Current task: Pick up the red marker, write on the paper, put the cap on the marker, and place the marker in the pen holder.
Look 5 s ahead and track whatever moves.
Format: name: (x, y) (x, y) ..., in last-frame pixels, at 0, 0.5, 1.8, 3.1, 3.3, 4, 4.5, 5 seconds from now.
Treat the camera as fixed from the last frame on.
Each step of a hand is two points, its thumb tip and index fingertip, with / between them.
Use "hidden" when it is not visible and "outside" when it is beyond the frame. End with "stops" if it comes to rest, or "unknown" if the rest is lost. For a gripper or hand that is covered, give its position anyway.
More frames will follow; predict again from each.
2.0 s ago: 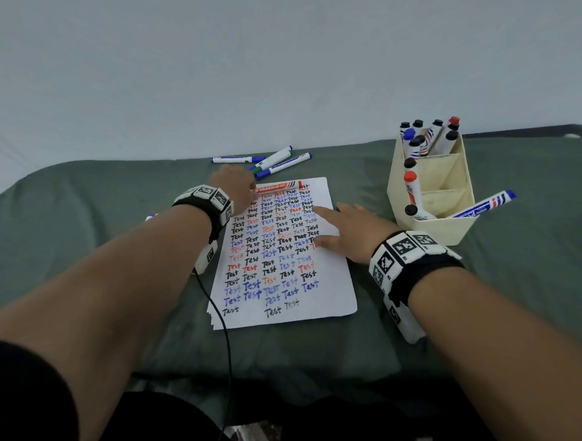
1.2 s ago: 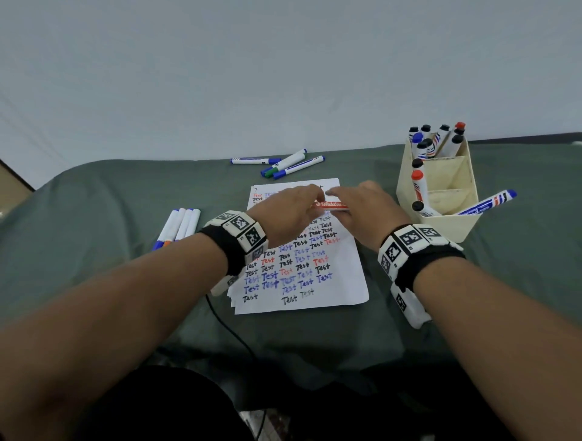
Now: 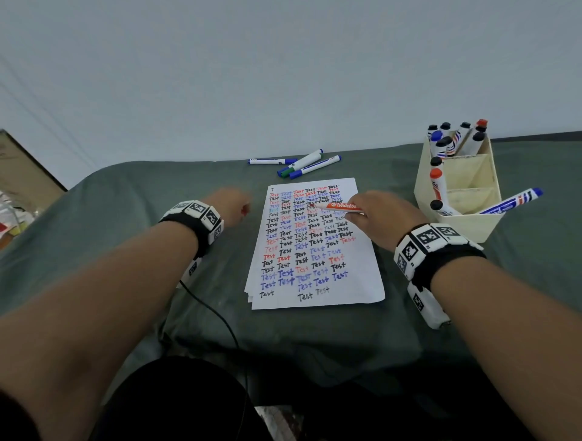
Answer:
red marker: (342, 207) (343, 208) (352, 195) (376, 214) stops
left hand: (238, 213)/(244, 211) (249, 214)/(262, 200) (315, 263)/(310, 221) (319, 259)/(308, 229) (319, 261)/(310, 226) stops
right hand: (345, 211)/(354, 214) (347, 211)/(356, 217) (348, 225)/(334, 191) (350, 227)/(361, 221) (349, 229)/(360, 222) (350, 229)/(360, 223) stops

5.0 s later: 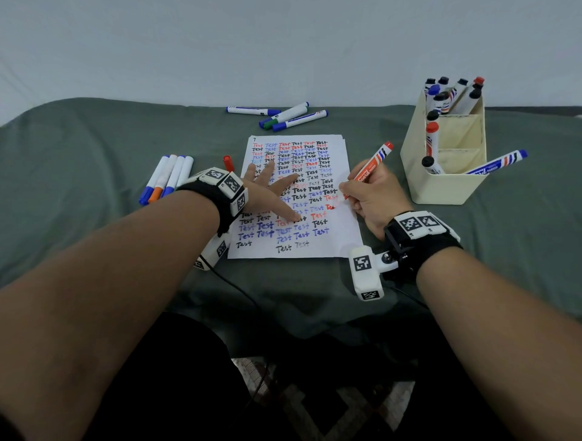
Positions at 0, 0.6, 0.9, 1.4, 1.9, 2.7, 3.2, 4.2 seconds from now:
red marker: (366, 171) (369, 170) (372, 169) (372, 170) (371, 172) (362, 171) (353, 170) (354, 175)
red marker cap: (228, 163) (228, 163) (228, 163) (228, 163) (228, 163) (237, 156) (300, 158) (316, 174)
left hand: (303, 217)/(294, 181) (304, 218)/(294, 182) (303, 219)/(294, 181) (303, 218)/(295, 183) (302, 218)/(295, 176) (235, 154)/(234, 157) (294, 159)/(297, 158) (313, 175)/(304, 164)
right hand: (341, 186)/(352, 180) (342, 184)/(353, 177) (346, 181)/(357, 176) (346, 184)/(355, 176) (344, 178)/(354, 174) (351, 172)/(356, 166) (352, 173)/(351, 165) (350, 177)/(350, 172)

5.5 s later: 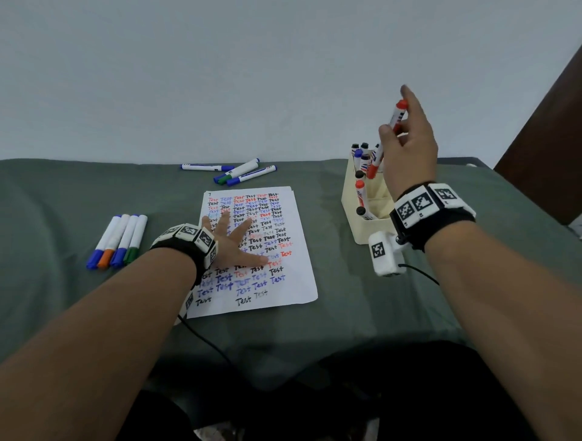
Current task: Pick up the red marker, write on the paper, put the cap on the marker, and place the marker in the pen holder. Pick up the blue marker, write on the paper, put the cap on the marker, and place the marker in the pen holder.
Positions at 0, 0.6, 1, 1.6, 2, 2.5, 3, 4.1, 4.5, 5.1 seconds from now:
red marker: (388, 137) (372, 166) (363, 182) stops
blue marker: (206, 167) (206, 167) (206, 167) (206, 167) (211, 168) (217, 168) (213, 174) (264, 188) (258, 204) (277, 175)
blue marker cap: (227, 168) (227, 168) (227, 168) (227, 168) (227, 168) (229, 167) (223, 172) (242, 174) (216, 190) (181, 212)
left hand: (270, 261)/(250, 220) (271, 260)/(251, 220) (270, 264)/(251, 220) (260, 241)/(246, 219) (236, 188)/(220, 173) (230, 169)/(216, 170) (209, 174)/(214, 168) (255, 186)/(246, 174) (246, 205)/(240, 205) (180, 218)/(181, 211)
right hand: (387, 128)/(402, 90) (322, 150)/(320, 124) (275, 214)/(283, 185) (263, 235)/(268, 207) (263, 236)/(269, 207) (262, 236)/(267, 207) (262, 236)/(267, 207) (267, 203)/(273, 202) (265, 208)/(266, 209) (274, 198)/(268, 186)

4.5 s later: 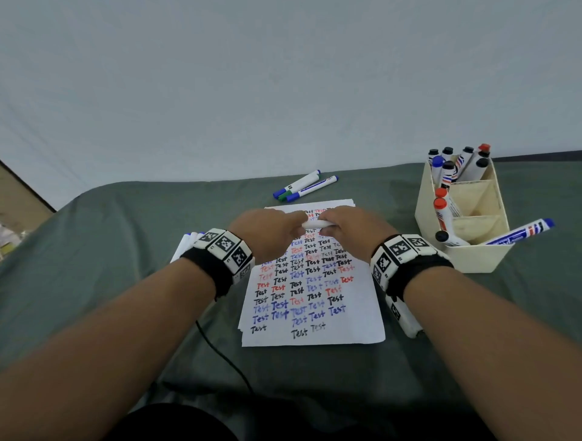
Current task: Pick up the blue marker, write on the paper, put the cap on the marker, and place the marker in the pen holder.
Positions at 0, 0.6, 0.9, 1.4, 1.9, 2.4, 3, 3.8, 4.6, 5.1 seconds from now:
blue marker: (316, 224) (336, 191) (334, 206) (339, 194) (331, 196) (358, 229) (359, 249) (358, 251) (361, 251) (363, 250)
blue marker cap: (271, 211) (240, 231) (242, 235) stops
left hand: (302, 225)/(297, 225) (240, 236)/(241, 228) (239, 240)/(247, 226) (308, 290)/(298, 236) (311, 297)/(303, 240) stops
right hand: (323, 227)/(324, 228) (333, 216)/(326, 202) (328, 221)/(331, 200) (329, 204)/(341, 201) (324, 208)/(337, 205) (337, 244)/(352, 230) (343, 259)/(355, 250) stops

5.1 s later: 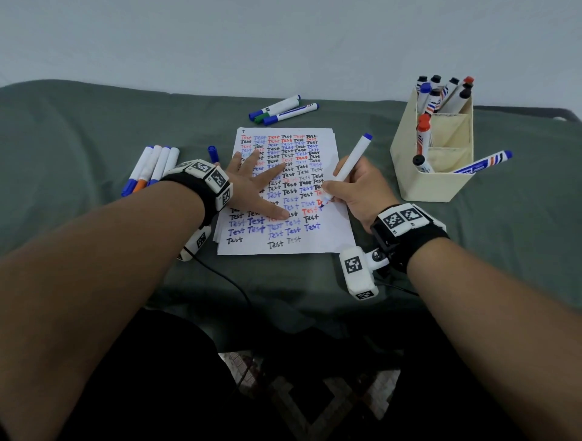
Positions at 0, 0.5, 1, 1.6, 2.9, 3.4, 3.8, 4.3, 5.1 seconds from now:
blue marker: (347, 166) (352, 167) (350, 168) (353, 168) (366, 166) (358, 171) (341, 173) (335, 168) (338, 168)
blue marker cap: (214, 154) (214, 154) (214, 154) (214, 154) (214, 154) (221, 150) (226, 147) (290, 150) (302, 155)
left hand: (289, 219)/(285, 163) (289, 218)/(284, 166) (289, 218)/(284, 165) (290, 219)/(284, 166) (287, 217)/(282, 164) (231, 156)/(229, 138) (221, 144)/(223, 145) (284, 148)/(289, 146) (292, 151)/(299, 153)
right hand: (322, 184)/(335, 175) (325, 183)/(337, 176) (325, 185)/(337, 177) (331, 188)/(340, 178) (338, 175)/(354, 170) (351, 164)/(346, 169) (342, 172)/(346, 169) (342, 173)/(343, 166) (343, 171)/(344, 164)

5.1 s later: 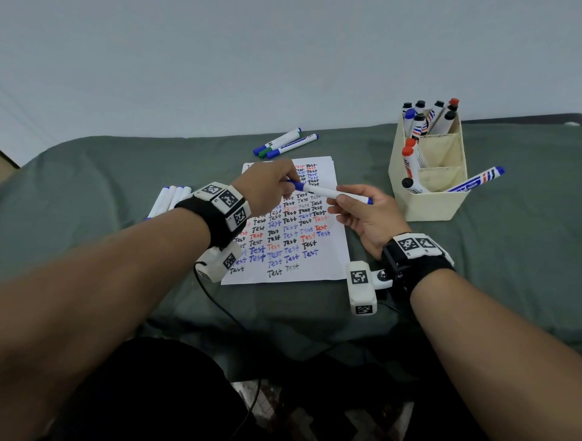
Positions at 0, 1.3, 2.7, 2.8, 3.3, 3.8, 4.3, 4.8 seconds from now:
blue marker: (335, 194) (320, 181) hidden hidden (427, 151) stops
blue marker cap: (296, 185) (286, 202) hidden hidden hidden hidden hidden hidden
blue marker: (292, 145) (292, 145) (292, 145) (292, 145) (292, 145) (292, 145) (292, 145) (303, 153)
left hand: (289, 182)/(295, 183) (281, 228)/(266, 194) (284, 226)/(266, 193) (283, 227)/(266, 194) (283, 229)/(267, 194) (286, 186)/(259, 173) (286, 159)/(267, 156) (276, 152)/(274, 153)
right hand: (337, 197)/(338, 190) (322, 174)/(321, 165) (398, 85)/(403, 71) (351, 91)/(354, 67) (302, 212)/(316, 181) (301, 215)/(313, 183) (299, 213)/(312, 184) (313, 193)/(316, 152)

